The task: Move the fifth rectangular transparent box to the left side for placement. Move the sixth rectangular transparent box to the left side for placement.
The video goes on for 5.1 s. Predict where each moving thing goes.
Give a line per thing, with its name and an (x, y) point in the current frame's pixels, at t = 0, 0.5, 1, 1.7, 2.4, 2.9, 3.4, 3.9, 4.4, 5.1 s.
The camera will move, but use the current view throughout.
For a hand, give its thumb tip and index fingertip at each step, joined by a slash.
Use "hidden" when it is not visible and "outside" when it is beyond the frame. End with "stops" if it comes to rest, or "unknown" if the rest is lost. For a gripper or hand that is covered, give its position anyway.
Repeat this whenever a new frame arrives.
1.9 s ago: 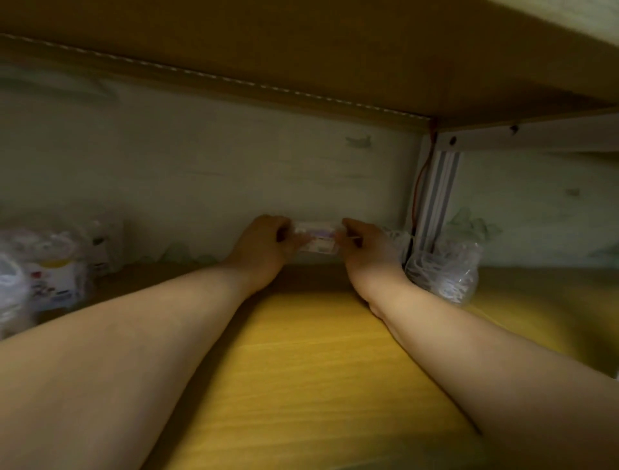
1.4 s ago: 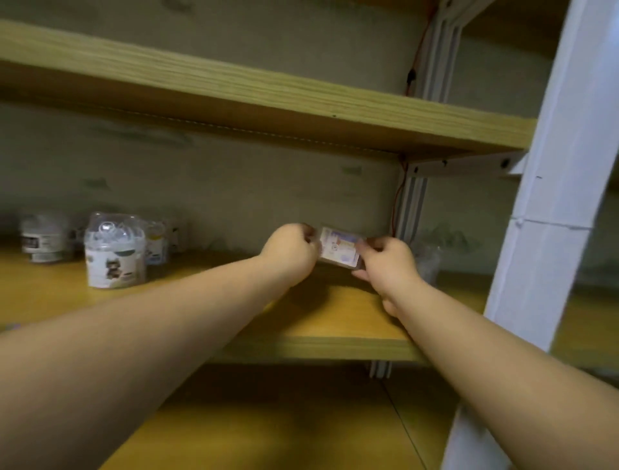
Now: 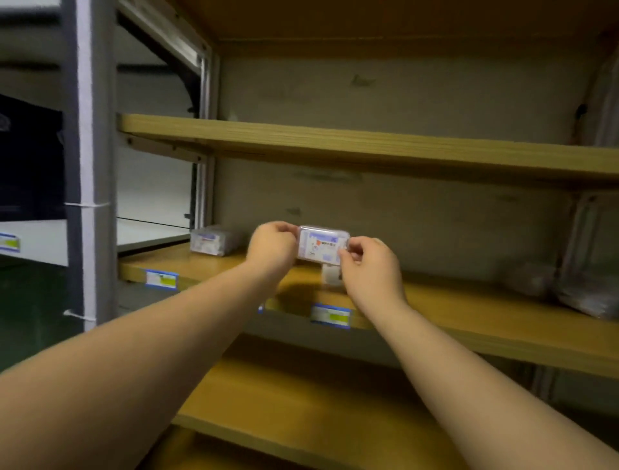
rectangular transparent box with purple label: (322, 245) (189, 238) (181, 235) hidden hidden hidden hidden hidden hidden (305, 257)
rectangular transparent box with purple label: (522, 279) (522, 279) (522, 279) (522, 279) (522, 279) (491, 271) (462, 263) (472, 270) (507, 285) (554, 276)
left hand: (288, 247)/(307, 241) (188, 242)/(197, 240) (186, 237)/(189, 238) (453, 279)/(454, 257) (500, 298)/(503, 289) (494, 296)/(498, 293) (452, 258)/(455, 257) (452, 259)/(453, 254) (480, 284)/(479, 272) (547, 290)/(520, 270)
right hand: (344, 249)/(343, 248) (215, 260)/(216, 252) (215, 256)/(226, 243) (521, 281)/(509, 281) (525, 295)/(521, 287) (528, 270)/(523, 271) (471, 273)/(474, 259) (488, 265)/(490, 258) (525, 282)/(524, 269) (530, 290)/(512, 282)

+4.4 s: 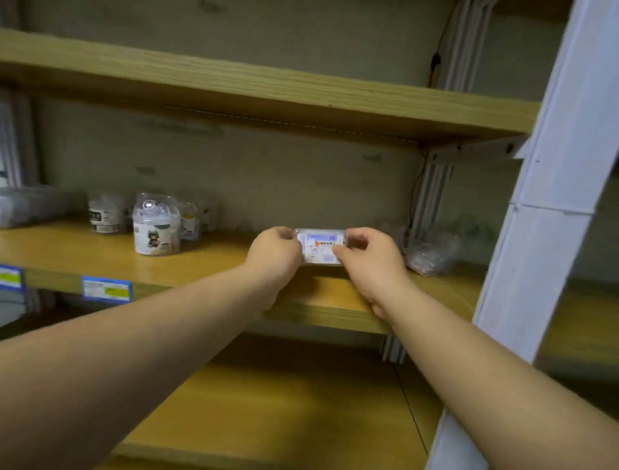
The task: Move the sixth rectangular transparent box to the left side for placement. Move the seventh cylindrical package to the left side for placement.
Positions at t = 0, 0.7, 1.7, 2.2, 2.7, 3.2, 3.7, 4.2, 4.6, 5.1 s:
rectangular transparent box with purple label: (320, 246) (329, 232) outside stops
clear cylindrical package with black label: (426, 259) (426, 259) (426, 259) (426, 259) (426, 259) (426, 259) (388, 244) (353, 230) (327, 220) (323, 228)
left hand: (292, 246)/(301, 234) (327, 249)/(317, 229) outside outside (21, 187)/(60, 167) (345, 252)/(351, 250) (347, 256)/(355, 260) (337, 238)/(340, 226) (322, 226)/(319, 219) (313, 216)/(311, 213)
right hand: (340, 242)/(345, 229) (326, 250)/(323, 243) outside outside (167, 208)/(175, 178) (353, 255)/(354, 241) (384, 261)/(417, 244) (376, 232)/(399, 218) (315, 196)/(318, 205) (323, 218)/(324, 222)

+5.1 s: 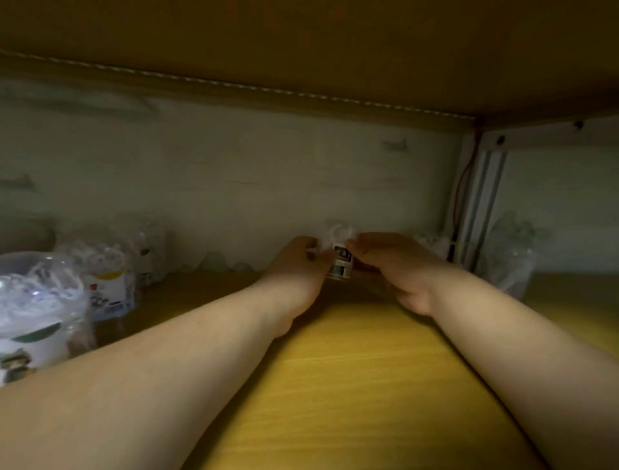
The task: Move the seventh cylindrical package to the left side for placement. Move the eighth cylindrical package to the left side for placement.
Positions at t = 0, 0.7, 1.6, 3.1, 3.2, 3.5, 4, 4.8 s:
clear cylindrical package with black label: (337, 254) (410, 347) (58, 387) outside outside outside stops
left hand: (331, 242)/(320, 235) (440, 382)/(394, 342) outside/(25, 384) outside outside outside (462, 354)/(454, 330) (448, 337)/(418, 316)
right hand: (344, 244)/(340, 246) (423, 348)/(409, 332) (64, 456)/(108, 375) outside outside outside (472, 341)/(450, 310) (452, 300)/(425, 293)

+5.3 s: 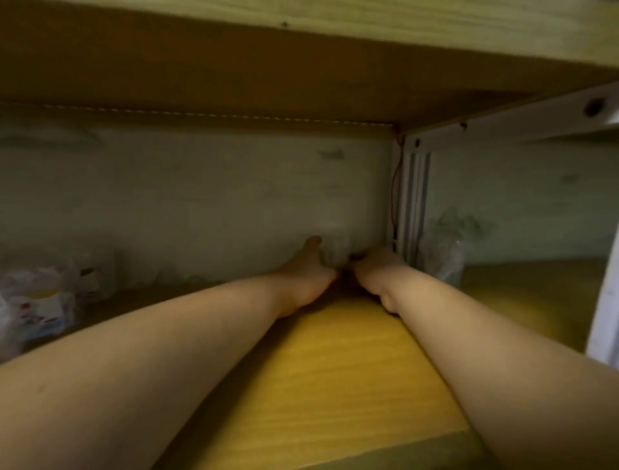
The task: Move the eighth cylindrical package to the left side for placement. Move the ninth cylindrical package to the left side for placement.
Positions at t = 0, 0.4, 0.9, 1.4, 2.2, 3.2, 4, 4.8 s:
clear cylindrical package with black label: (336, 252) (330, 254) (334, 265) (365, 318) (327, 345) outside outside outside
left hand: (346, 266)/(329, 240) (332, 256)/(319, 242) (340, 265)/(330, 268) (385, 347)/(352, 314) (329, 379)/(301, 344) outside outside (358, 344)/(358, 323)
right hand: (355, 264)/(346, 267) (347, 254)/(344, 248) (349, 276)/(342, 273) (382, 344)/(365, 310) (340, 393)/(330, 345) outside (325, 368)/(352, 308) (394, 391)/(384, 327)

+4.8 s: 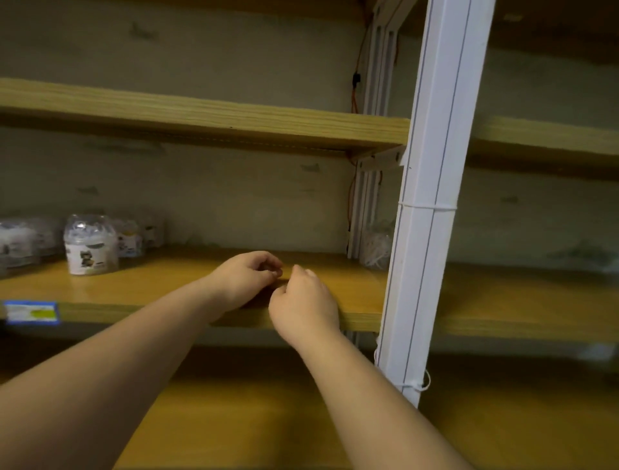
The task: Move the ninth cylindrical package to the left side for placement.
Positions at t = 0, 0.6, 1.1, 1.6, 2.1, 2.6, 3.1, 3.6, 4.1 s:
clear cylindrical package with white and yellow label: (377, 248) (377, 248) (380, 245) (267, 220) (262, 234) (256, 266) (258, 265) (41, 248) (21, 256)
left hand: (279, 270)/(286, 263) (281, 259)/(293, 259) (273, 240)/(282, 245) (264, 221)/(276, 220) (264, 241)/(271, 235) (256, 286)/(254, 266) (254, 287)/(252, 268) (48, 270)/(57, 254) (32, 280)/(54, 262)

